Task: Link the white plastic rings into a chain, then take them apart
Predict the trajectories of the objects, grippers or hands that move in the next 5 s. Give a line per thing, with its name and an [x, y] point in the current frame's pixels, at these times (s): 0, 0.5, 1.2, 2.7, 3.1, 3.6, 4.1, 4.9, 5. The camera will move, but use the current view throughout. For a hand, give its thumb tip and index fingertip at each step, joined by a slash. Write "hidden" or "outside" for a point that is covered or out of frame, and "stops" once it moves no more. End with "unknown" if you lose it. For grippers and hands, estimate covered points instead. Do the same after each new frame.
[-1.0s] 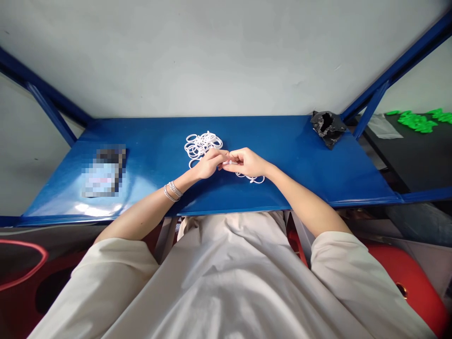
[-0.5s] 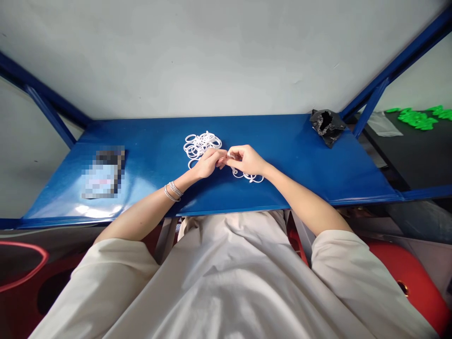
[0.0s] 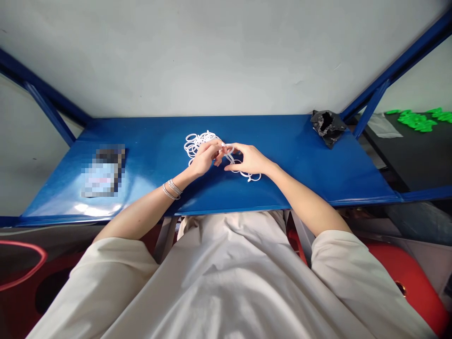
chain of white plastic rings: [239, 167] [238, 166] [239, 155] [236, 157] [237, 160] [234, 159] [235, 153] [241, 158] [240, 158]
white plastic ring: hidden hidden hidden hidden hidden hidden hidden [197, 138] [211, 141]
left hand: [225, 144]/[224, 153] [221, 142]/[222, 154] [227, 146]/[224, 149] [230, 147]/[225, 151] [232, 152]/[227, 155] [232, 153]/[225, 158] [226, 143]/[221, 147] [205, 137]/[202, 134] [219, 144]/[215, 139]
right hand: [225, 168]/[224, 152] [225, 170]/[227, 160] [226, 156]/[232, 144] [233, 159]/[232, 152] [232, 156]/[235, 155] [230, 157]/[237, 160] [227, 153]/[228, 142] [233, 150]/[234, 151] [231, 152]/[231, 150]

